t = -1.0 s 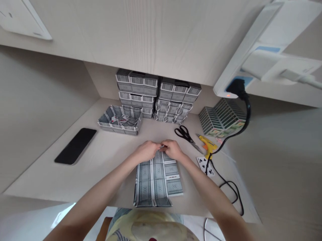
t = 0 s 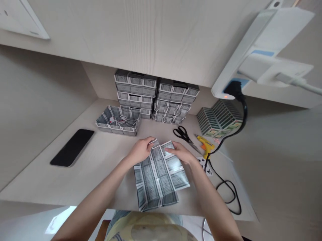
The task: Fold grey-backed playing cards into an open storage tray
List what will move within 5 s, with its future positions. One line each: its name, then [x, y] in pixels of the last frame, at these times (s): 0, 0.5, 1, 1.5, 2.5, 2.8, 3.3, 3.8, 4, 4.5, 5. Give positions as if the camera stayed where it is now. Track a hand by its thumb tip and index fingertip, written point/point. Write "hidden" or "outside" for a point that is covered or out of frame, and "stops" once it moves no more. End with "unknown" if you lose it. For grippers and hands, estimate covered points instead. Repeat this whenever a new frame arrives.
left hand: [154, 144]/[157, 141] [158, 143]/[160, 142] [154, 147]/[158, 145] [154, 146]/[153, 146] [152, 145]/[153, 145] [150, 147]/[154, 146] [150, 148]/[154, 148] [150, 146]/[154, 146] [150, 147]/[154, 148] [155, 146]/[153, 149] [155, 144]/[157, 146]
right hand: [165, 149]/[164, 147] [165, 148]/[161, 146] [162, 149]/[161, 148] [159, 148]/[159, 146] [161, 145]/[159, 146] [160, 145]/[157, 146] [160, 146]/[158, 147] [162, 145]/[160, 148] [163, 146]/[159, 148] [163, 148]/[160, 149] [163, 147]/[158, 146]

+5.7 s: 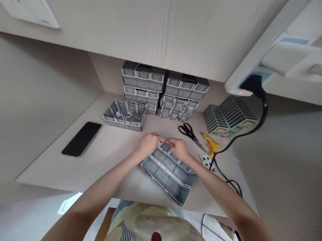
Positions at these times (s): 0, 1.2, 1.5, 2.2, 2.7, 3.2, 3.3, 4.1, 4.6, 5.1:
grey playing-card tray: [169, 171] [168, 162] [167, 160] [168, 160] [168, 160] [168, 160] [168, 160] [168, 160] stops
left hand: [159, 141]/[161, 142] [154, 137]/[154, 135] [154, 137]/[153, 138] [153, 138]/[152, 138] [154, 138]/[153, 139] [151, 143]/[153, 143] [151, 144]/[153, 145] [151, 139]/[153, 140] [153, 138]/[152, 140] [153, 138]/[153, 140]
right hand: [168, 143]/[164, 142] [166, 144]/[167, 129] [158, 143]/[161, 129] [157, 142]/[160, 131] [156, 143]/[158, 131] [155, 144]/[158, 135] [155, 144]/[157, 136] [159, 142]/[157, 140] [161, 138]/[158, 139] [160, 139]/[157, 140]

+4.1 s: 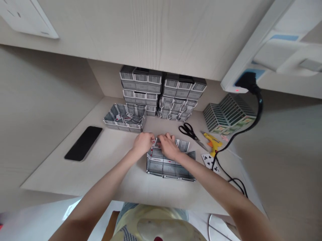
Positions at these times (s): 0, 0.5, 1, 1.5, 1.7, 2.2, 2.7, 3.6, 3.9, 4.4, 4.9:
grey playing-card tray: [170, 161] [171, 162] [171, 162] [171, 163] [170, 163] [170, 166] [170, 169] [171, 172] [171, 172] [171, 173] [169, 167]
left hand: [152, 141]/[154, 142] [153, 139]/[153, 141] [154, 139]/[154, 141] [152, 141]/[153, 143] [152, 142]/[156, 141] [151, 142]/[153, 143] [152, 143]/[155, 142] [154, 150]/[157, 146] [154, 149]/[156, 146] [155, 147]/[159, 146] [155, 140]/[158, 138]
right hand: [160, 143]/[157, 141] [161, 139]/[159, 140] [161, 139]/[158, 141] [161, 140]/[158, 142] [161, 141]/[158, 142] [161, 144]/[158, 143] [162, 146]/[163, 147] [159, 147]/[161, 147] [159, 147]/[161, 147] [161, 147]/[160, 148] [162, 142]/[160, 150]

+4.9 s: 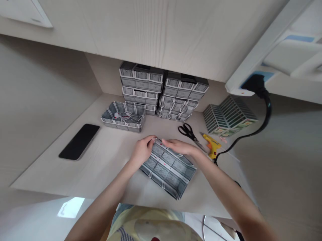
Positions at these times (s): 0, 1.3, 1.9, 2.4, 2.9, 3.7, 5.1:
grey playing-card tray: [168, 168] [166, 171] [168, 170] [160, 164] [162, 165] [172, 148] [166, 166]
left hand: [154, 140]/[157, 138] [155, 143]/[160, 137] [156, 144]/[163, 139] [152, 137]/[156, 134] [153, 139]/[158, 135] [163, 158]/[159, 134] [160, 146]/[157, 136]
right hand: [161, 142]/[158, 151] [163, 144]/[155, 145] [163, 144]/[156, 143] [163, 154]/[159, 149] [162, 152]/[159, 150] [169, 151]/[167, 135] [165, 141]/[157, 141]

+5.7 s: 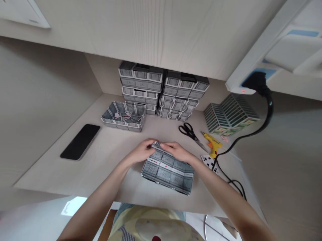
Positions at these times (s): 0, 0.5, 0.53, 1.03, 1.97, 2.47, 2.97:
grey playing-card tray: [168, 169] [168, 171] [168, 171] [170, 168] [165, 144] [178, 142] [180, 143]
left hand: [154, 149]/[160, 146] [152, 147]/[158, 149] [152, 147]/[157, 149] [152, 147]/[157, 147] [148, 155]/[151, 144] [161, 164]/[166, 151] [153, 167]/[164, 162]
right hand: [162, 146]/[156, 148] [161, 149]/[157, 153] [161, 149]/[157, 153] [162, 147]/[161, 149] [189, 136]/[181, 136] [195, 142]/[181, 141] [195, 142]/[186, 141]

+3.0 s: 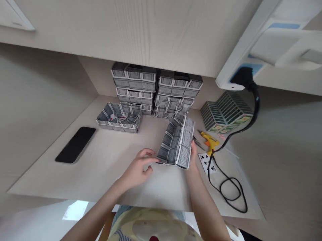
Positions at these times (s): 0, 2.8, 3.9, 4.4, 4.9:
grey playing-card tray: [176, 142] [177, 134] [176, 135] [161, 136] [166, 141]
left hand: [149, 167]/[160, 162] [170, 159]/[166, 150] [175, 160]/[158, 138] [146, 143]/[142, 134] [148, 147]/[147, 139]

